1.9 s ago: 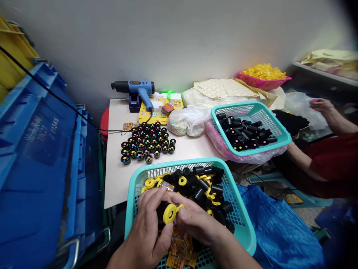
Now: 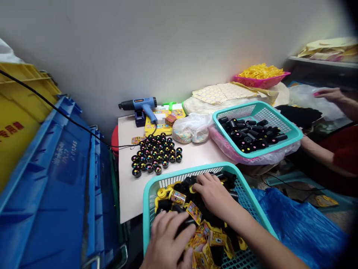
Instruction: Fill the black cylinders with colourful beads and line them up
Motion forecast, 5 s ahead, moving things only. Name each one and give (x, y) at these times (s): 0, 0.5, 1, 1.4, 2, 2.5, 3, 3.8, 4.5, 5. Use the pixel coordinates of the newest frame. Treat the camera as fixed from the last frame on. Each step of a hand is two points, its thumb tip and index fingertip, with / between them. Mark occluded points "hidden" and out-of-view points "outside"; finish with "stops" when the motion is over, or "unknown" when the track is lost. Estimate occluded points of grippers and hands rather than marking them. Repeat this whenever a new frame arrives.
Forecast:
black bead-filled cylinder: (182, 224) (174, 234) (174, 234) (174, 234) hidden hidden hidden hidden hidden hidden
yellow flip-top lid: (175, 237) (173, 244) (173, 244) (173, 244) hidden hidden hidden hidden hidden hidden
black bead-filled cylinder: (136, 173) (136, 173) (131, 175) (126, 185) (163, 218) (171, 217) (173, 221) (173, 229) (157, 229) hidden
yellow flip-top lid: (194, 189) (194, 189) (190, 192) (188, 197) (178, 208) (177, 216) (180, 222) (180, 232) (164, 225) hidden
left hand: (181, 237)/(189, 222) (135, 214)/(124, 197) (141, 175)/(134, 173) (128, 186)/(124, 179) (177, 211)/(172, 212) (170, 226)/(163, 192) (178, 229)/(171, 199) (179, 245)/(173, 212) (166, 220)/(174, 219) (137, 191)/(139, 185)
right hand: (199, 191)/(195, 191) (191, 189)/(189, 192) (193, 189)/(194, 193) (186, 193)/(184, 193) (178, 214)/(176, 210) (180, 216)/(173, 192) (182, 216)/(172, 204) (175, 236)/(171, 229) (176, 225)/(175, 227) (149, 207)/(147, 204)

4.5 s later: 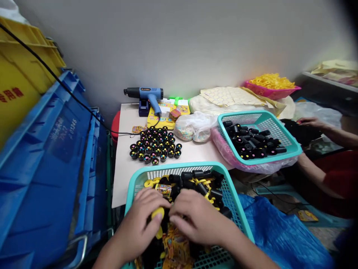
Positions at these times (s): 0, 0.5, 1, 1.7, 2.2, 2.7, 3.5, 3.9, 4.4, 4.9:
black bead-filled cylinder: hidden hidden (127, 155) (163, 198) (166, 202) (170, 210) (162, 208) (193, 231) stops
yellow flip-top lid: hidden hidden (146, 191) (173, 195) (171, 200) (175, 211) (164, 215) (186, 230) stops
black bead-filled cylinder: hidden hidden hidden (133, 148) (133, 148) (133, 148) (133, 148) (133, 148) (133, 148) (122, 151)
left hand: (160, 210)/(168, 210) (134, 178)/(136, 172) (135, 155)/(130, 152) (162, 202)/(169, 186) (169, 210)/(178, 194) (168, 219)/(171, 194) (159, 220)/(167, 196) (174, 229)/(184, 234) (129, 157)/(128, 155) (129, 153)/(126, 147)
right hand: (169, 216)/(168, 218) (143, 195)/(142, 192) (150, 196)/(149, 193) (180, 188)/(180, 187) (174, 196)/(177, 189) (176, 213)/(166, 202) (177, 222)/(162, 206) (200, 178)/(203, 184) (195, 186)/(195, 190) (196, 179)/(194, 180)

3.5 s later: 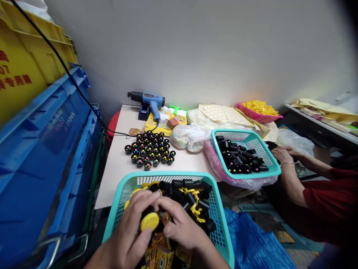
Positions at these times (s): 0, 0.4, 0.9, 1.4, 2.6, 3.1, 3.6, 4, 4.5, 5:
black bead-filled cylinder: (149, 214) (177, 241) stops
yellow flip-top lid: (149, 222) (170, 240) stops
black bead-filled cylinder: (128, 149) (128, 149) (128, 149) (117, 151) (153, 210) (150, 214) (155, 211) (153, 220) hidden hidden
yellow flip-top lid: hidden hidden (179, 194) (186, 192) (159, 213) (155, 217) (161, 213) (156, 222) hidden hidden
black bead-filled cylinder: hidden hidden hidden hidden hidden hidden hidden hidden (127, 155) (122, 166)
left hand: (147, 223)/(158, 199) (159, 235)/(169, 241) (123, 157)/(122, 155) (124, 153)/(122, 147) (153, 218)/(159, 189) (147, 226)/(154, 199) (155, 219)/(162, 198) (159, 224)/(164, 227) (134, 160)/(131, 155) (124, 169)/(123, 161)
right hand: (166, 224)/(151, 210) (189, 187)/(191, 194) (184, 195)/(184, 198) (187, 186)/(184, 188) (165, 207)/(154, 198) (176, 212)/(154, 209) (170, 216)/(145, 200) (199, 194)/(197, 192) (204, 191)/(205, 194) (203, 192)/(205, 196)

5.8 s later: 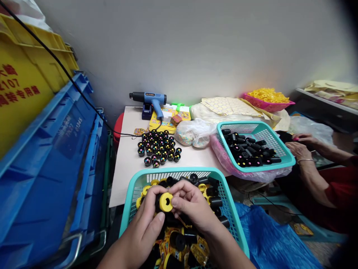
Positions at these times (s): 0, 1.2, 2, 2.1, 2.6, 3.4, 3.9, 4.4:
black bead-filled cylinder: (159, 203) (164, 205) (171, 226) stops
yellow flip-top lid: (166, 202) (170, 209) (170, 236) stops
black bead-filled cylinder: hidden hidden hidden hidden (132, 160) (159, 204) (163, 208) (163, 206)
yellow flip-top lid: hidden hidden (197, 188) (198, 189) (196, 191) (163, 201) (168, 211) (169, 207)
left hand: (161, 211)/(166, 193) (165, 217)/(164, 191) (159, 198)/(167, 196) (143, 170)/(145, 169) (139, 164)/(136, 158) (161, 209)/(168, 188) (163, 218)/(167, 194) (161, 218)/(161, 191)
right hand: (170, 200)/(169, 194) (174, 210)/(159, 203) (200, 188)/(201, 190) (201, 187)/(204, 191) (200, 188)/(197, 189) (167, 200)/(174, 192) (174, 204)/(158, 203) (168, 207)/(150, 200)

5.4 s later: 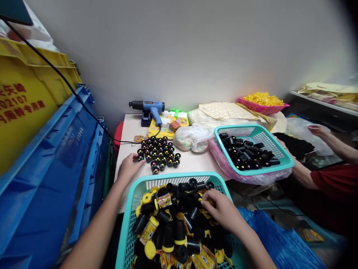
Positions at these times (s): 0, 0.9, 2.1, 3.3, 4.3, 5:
black bead-filled cylinder: (136, 158) (159, 209) (161, 219) (166, 237) hidden hidden
yellow flip-top lid: (202, 201) (166, 208) (167, 221) (166, 249) hidden hidden
black bead-filled cylinder: hidden hidden hidden hidden (138, 172) (143, 204)
yellow flip-top lid: hidden hidden hidden hidden (182, 191) (155, 200)
left hand: (143, 160)/(140, 158) (156, 217)/(165, 196) (161, 230)/(161, 204) (154, 222)/(167, 216) (143, 175)/(139, 170) (137, 210)/(144, 192)
right hand: (202, 200)/(205, 205) (172, 203)/(173, 199) (169, 225)/(156, 216) (210, 219)/(204, 213) (189, 191)/(188, 186) (160, 198)/(163, 189)

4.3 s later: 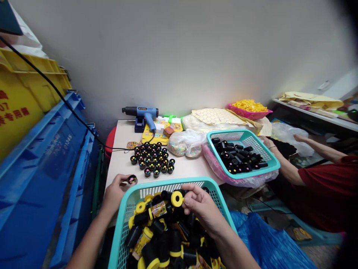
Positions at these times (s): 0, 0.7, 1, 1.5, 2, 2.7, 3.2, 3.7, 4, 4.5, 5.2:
black bead-filled cylinder: (130, 181) (136, 216) (143, 218) (152, 228) (150, 221) (155, 242) (156, 235) (156, 235) (156, 235) hidden hidden
yellow flip-top lid: (177, 199) (149, 210) (149, 216) (159, 231) (157, 223) (158, 244) (160, 243) (160, 243) (160, 243) (160, 243) hidden
black bead-filled cylinder: hidden hidden hidden hidden hidden hidden (136, 173) (133, 167) (148, 208) (150, 215) (153, 219)
yellow flip-top lid: hidden hidden hidden hidden hidden hidden (201, 203) (191, 197) (160, 206) (156, 214) (158, 222)
left hand: (136, 184)/(132, 178) (130, 223)/(138, 202) (140, 227)/(147, 203) (154, 237)/(154, 210) (149, 232)/(142, 203) (158, 245)/(166, 250) (142, 176)/(140, 173) (138, 171)/(135, 165) (147, 213)/(153, 197) (149, 222)/(157, 202) (154, 228)/(159, 204)
right hand: (184, 199)/(182, 193) (154, 208)/(157, 198) (153, 214)/(160, 199) (161, 228)/(146, 221) (165, 228)/(149, 215) (202, 212)/(201, 212) (203, 206)/(203, 208) (198, 193)/(194, 192) (168, 202)/(171, 203) (160, 210)/(165, 211) (165, 214)/(155, 209)

